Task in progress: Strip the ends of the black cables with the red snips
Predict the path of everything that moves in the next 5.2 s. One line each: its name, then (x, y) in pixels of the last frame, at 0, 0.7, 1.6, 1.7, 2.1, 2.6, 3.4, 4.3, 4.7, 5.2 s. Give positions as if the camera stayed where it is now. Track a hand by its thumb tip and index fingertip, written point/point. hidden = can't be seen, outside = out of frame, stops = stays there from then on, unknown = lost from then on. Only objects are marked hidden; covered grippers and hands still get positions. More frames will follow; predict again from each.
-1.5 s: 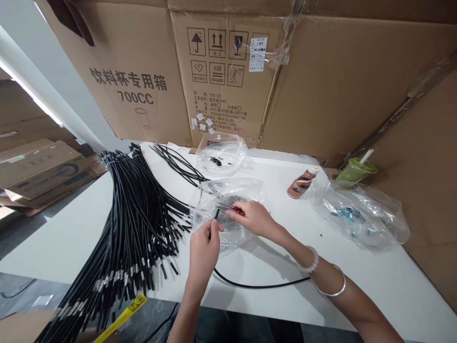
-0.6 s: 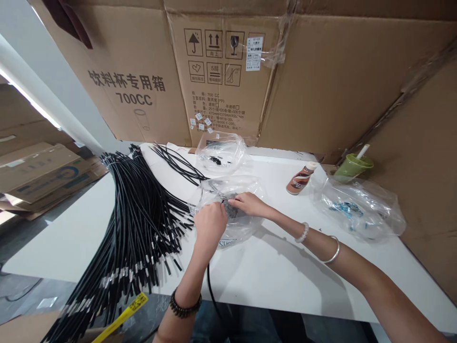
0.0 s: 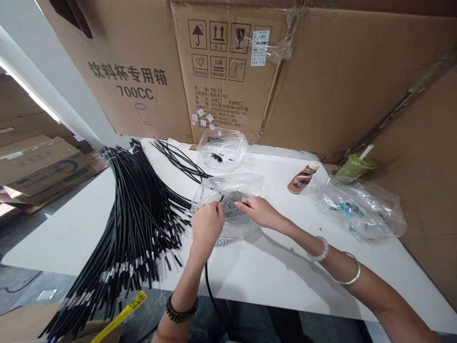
black cable: (206, 276) (206, 283) (203, 281) (203, 281) (199, 278) (198, 277) (198, 271) (197, 272) (197, 270) (202, 266)
red snips: (240, 203) (236, 198) (236, 194) (235, 194) (238, 194) (234, 193) (240, 186) (231, 192) (234, 194) (229, 196)
left hand: (219, 204)/(221, 212) (221, 206)/(220, 214) (221, 206)/(219, 213) (221, 206)/(220, 213) (219, 207)/(218, 213) (211, 214)/(218, 212) (213, 203)/(213, 207) (216, 205)/(216, 209) (215, 202)/(212, 207) (211, 195)/(216, 200)
right hand: (235, 203)/(251, 212) (232, 201)/(248, 207) (231, 197)/(248, 200) (231, 198)/(248, 200) (233, 197)/(250, 199) (231, 199)/(247, 199) (235, 190)/(250, 192) (227, 197)/(239, 198) (231, 199)/(242, 201) (227, 198)/(235, 208)

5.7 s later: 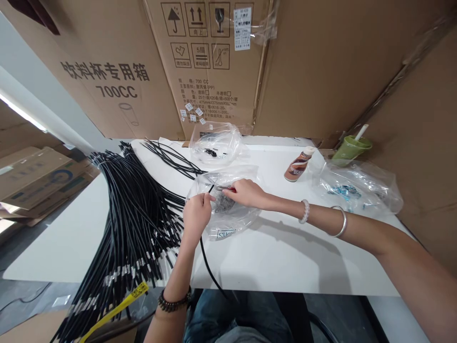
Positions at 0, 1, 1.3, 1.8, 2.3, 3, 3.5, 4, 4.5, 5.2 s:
black cable: (206, 262) (205, 267) (206, 268) (192, 278) (212, 206) (207, 213) (213, 199) (215, 193) (216, 194) (186, 242)
red snips: (228, 189) (227, 189) (229, 191) (246, 198) (255, 220) (232, 203) (230, 198) (233, 191) (239, 194) (232, 195)
left hand: (208, 194)/(215, 201) (215, 198)/(219, 207) (214, 198)/(216, 207) (209, 206)/(217, 214) (212, 209)/(212, 206) (215, 205)/(218, 210) (211, 200)/(216, 204) (213, 194)/(217, 198) (214, 197)/(217, 198) (214, 201)/(217, 199)
right hand: (224, 192)/(237, 199) (224, 191)/(235, 199) (228, 194)/(238, 201) (241, 199)/(250, 205) (246, 217)/(247, 226) (226, 204)/(227, 209) (223, 196)/(230, 208) (229, 190)/(234, 201) (234, 195)/(245, 204) (227, 197)/(238, 205)

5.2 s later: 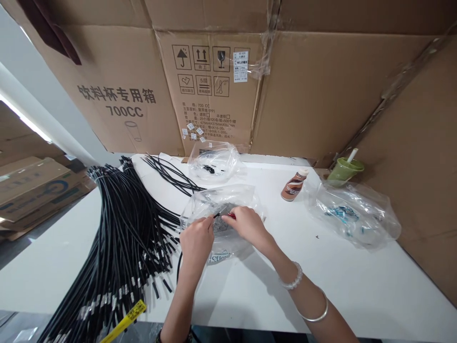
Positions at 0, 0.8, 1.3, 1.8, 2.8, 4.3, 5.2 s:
black cable: (179, 267) (175, 267) (208, 223) (186, 233) (200, 288) (208, 280) (209, 282)
red snips: (229, 215) (239, 215) (221, 202) (221, 198) (235, 215) (234, 210) (230, 212)
left hand: (211, 221)/(214, 219) (207, 219)/(210, 217) (202, 229)/(206, 225) (185, 240)/(192, 238) (218, 220)/(215, 231) (212, 220)/(210, 223) (211, 223)/(206, 227)
right hand: (224, 217)/(234, 226) (229, 215)/(239, 226) (219, 206)/(224, 213) (219, 203)/(224, 204) (226, 219)/(229, 219) (225, 215)/(234, 215) (221, 216)/(233, 216)

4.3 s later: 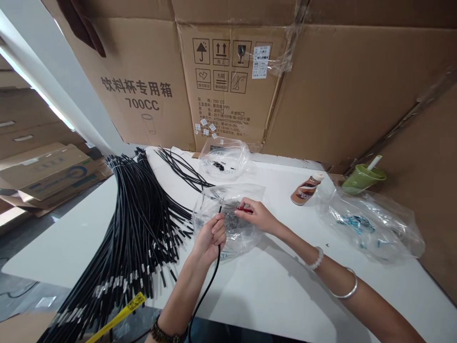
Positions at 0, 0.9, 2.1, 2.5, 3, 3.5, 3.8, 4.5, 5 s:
black cable: (214, 274) (214, 276) (212, 272) (207, 276) (208, 277) (224, 220) (223, 214) (223, 213) (190, 272)
left hand: (220, 216)/(218, 219) (219, 219)/(214, 222) (224, 213)/(222, 219) (230, 216)/(226, 230) (231, 219)/(225, 233) (228, 220)/(224, 235) (225, 218)/(223, 231) (222, 218)/(225, 227) (222, 217)/(225, 221)
right hand: (234, 212)/(242, 213) (230, 213)/(241, 214) (238, 204)/(241, 210) (235, 216)/(237, 213) (230, 219)/(239, 222) (231, 217)/(244, 223) (233, 209)/(245, 217) (230, 213)/(244, 221) (231, 213)/(244, 220)

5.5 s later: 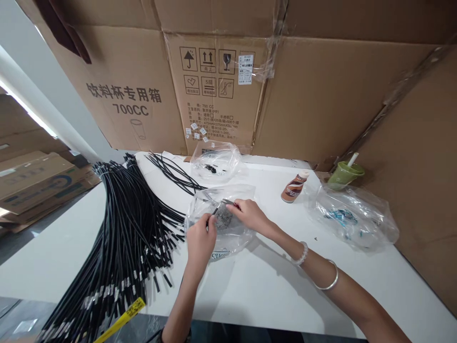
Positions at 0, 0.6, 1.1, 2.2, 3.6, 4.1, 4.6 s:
black cable: (214, 213) (208, 250) (213, 281) (193, 301) (209, 289) (206, 298) (204, 286)
right hand: (226, 207)/(239, 215) (232, 208)/(247, 217) (223, 215)/(238, 218) (222, 211)/(237, 217) (223, 212)/(237, 214) (220, 211)/(235, 217) (227, 208)/(241, 216)

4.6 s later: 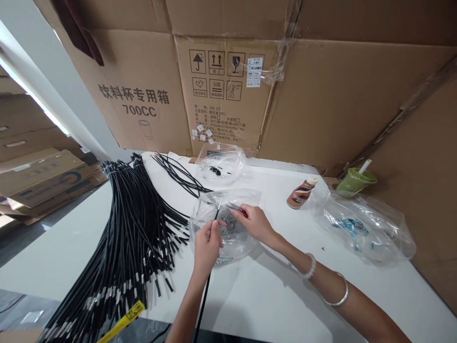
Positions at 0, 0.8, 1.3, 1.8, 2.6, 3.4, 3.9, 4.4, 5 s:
black cable: (206, 293) (209, 271) (198, 285) (196, 292) (195, 317) (172, 270) (214, 282) stops
red snips: (239, 210) (249, 283) (233, 286) (236, 303) (233, 306) (255, 210) (249, 229) (235, 217) (235, 214)
left hand: (216, 222)/(225, 227) (209, 276)/(215, 286) (197, 296)/(204, 308) (194, 302)/(199, 305) (193, 308)/(198, 328) (227, 219)/(228, 230) (231, 230)/(229, 243) (222, 221)/(226, 234) (221, 219)/(224, 232)
right hand: (231, 212)/(246, 221) (237, 300)/(248, 280) (216, 304)/(231, 274) (222, 324)/(232, 291) (236, 313)/(232, 324) (251, 215)/(259, 218) (240, 230)/(250, 231) (228, 220)/(241, 223) (226, 213)/(238, 219)

